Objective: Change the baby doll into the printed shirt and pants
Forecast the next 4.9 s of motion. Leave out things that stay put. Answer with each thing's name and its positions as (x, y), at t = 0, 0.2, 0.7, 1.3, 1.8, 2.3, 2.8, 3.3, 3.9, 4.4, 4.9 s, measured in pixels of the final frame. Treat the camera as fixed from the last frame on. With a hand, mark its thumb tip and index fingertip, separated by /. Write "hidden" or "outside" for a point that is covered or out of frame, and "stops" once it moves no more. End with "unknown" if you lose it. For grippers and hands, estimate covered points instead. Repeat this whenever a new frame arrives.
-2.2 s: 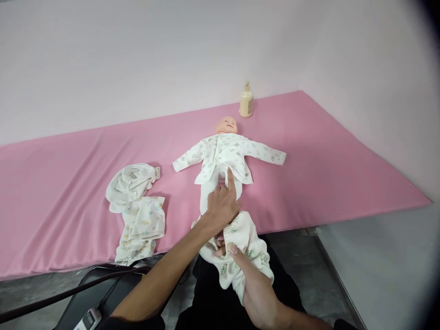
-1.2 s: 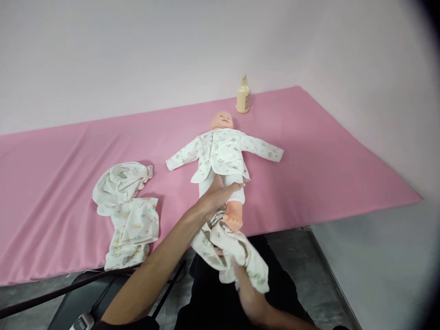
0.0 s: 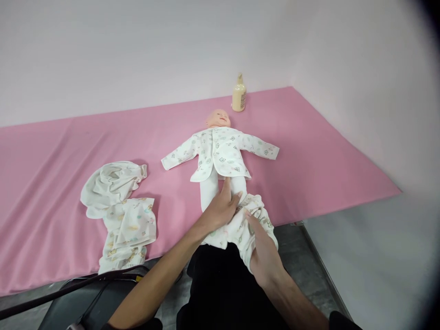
white printed baby pants: (244, 229) (244, 225) (237, 220) (239, 219) (241, 216) (243, 213) (240, 208) (240, 206) (231, 217) (229, 213) (227, 203)
left hand: (244, 190)/(236, 177) (237, 215)/(234, 195) (233, 245)/(242, 215) (234, 227)/(239, 209) (234, 219)/(243, 216) (237, 213)/(240, 203) (230, 205)/(230, 184) (233, 211)/(236, 186) (208, 225)/(209, 221) (203, 208)/(202, 215) (202, 185)/(202, 190)
right hand: (246, 211)/(240, 205) (246, 210)/(241, 203) (247, 212)/(232, 208) (239, 252)/(237, 223) (243, 234)/(236, 216) (250, 233)/(242, 217) (260, 235)/(251, 218) (250, 214)/(250, 190) (251, 192)/(249, 197) (251, 191)/(252, 195) (247, 180)/(245, 183)

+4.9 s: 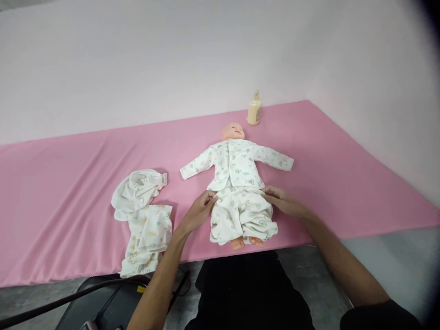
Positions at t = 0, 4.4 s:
white printed baby pants: (242, 216) (242, 198)
right hand: (263, 195)/(260, 197) (214, 138)/(219, 142)

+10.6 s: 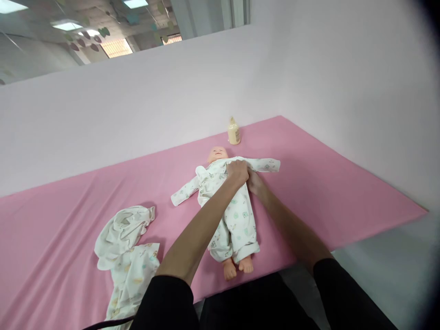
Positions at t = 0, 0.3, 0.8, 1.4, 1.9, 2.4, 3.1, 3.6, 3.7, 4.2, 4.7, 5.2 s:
white printed baby pants: (232, 218) (234, 214) (230, 214) (226, 218) (226, 218) (226, 218) (226, 218) (225, 221) (223, 222) (219, 223) (223, 227) (223, 227)
left hand: (242, 172)/(242, 170) (241, 166)/(241, 166) (204, 171)/(193, 167) (202, 168)/(201, 170) (201, 186)/(204, 185) (205, 196)/(206, 198) (201, 196)/(201, 193) (209, 188)/(209, 183) (209, 185)/(210, 183) (205, 178)/(203, 181) (210, 187)/(209, 191) (204, 197)/(204, 194)
right hand: (243, 166)/(243, 170) (243, 167)/(242, 172) (243, 173)/(244, 173) (233, 160)/(231, 162) (240, 166)/(240, 160) (254, 173)/(253, 172) (257, 190)/(256, 188) (238, 176)/(237, 176) (231, 178)/(231, 174) (227, 176)/(225, 173) (238, 168)/(235, 167) (242, 176)/(246, 185)

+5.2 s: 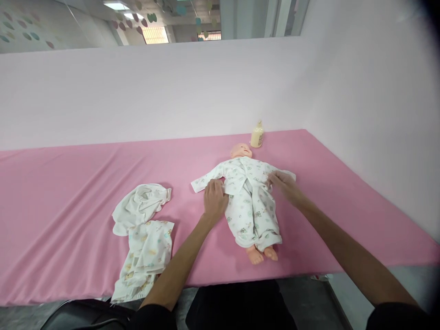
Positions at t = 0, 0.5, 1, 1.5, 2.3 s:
left hand: (223, 190)/(223, 187) (232, 183)/(233, 184) (222, 189)/(224, 184) (222, 191)/(220, 189) (242, 194)/(245, 194)
right hand: (267, 178)/(268, 187) (252, 175)/(247, 175) (270, 181)/(269, 184) (274, 192)/(276, 194) (259, 193)/(257, 199)

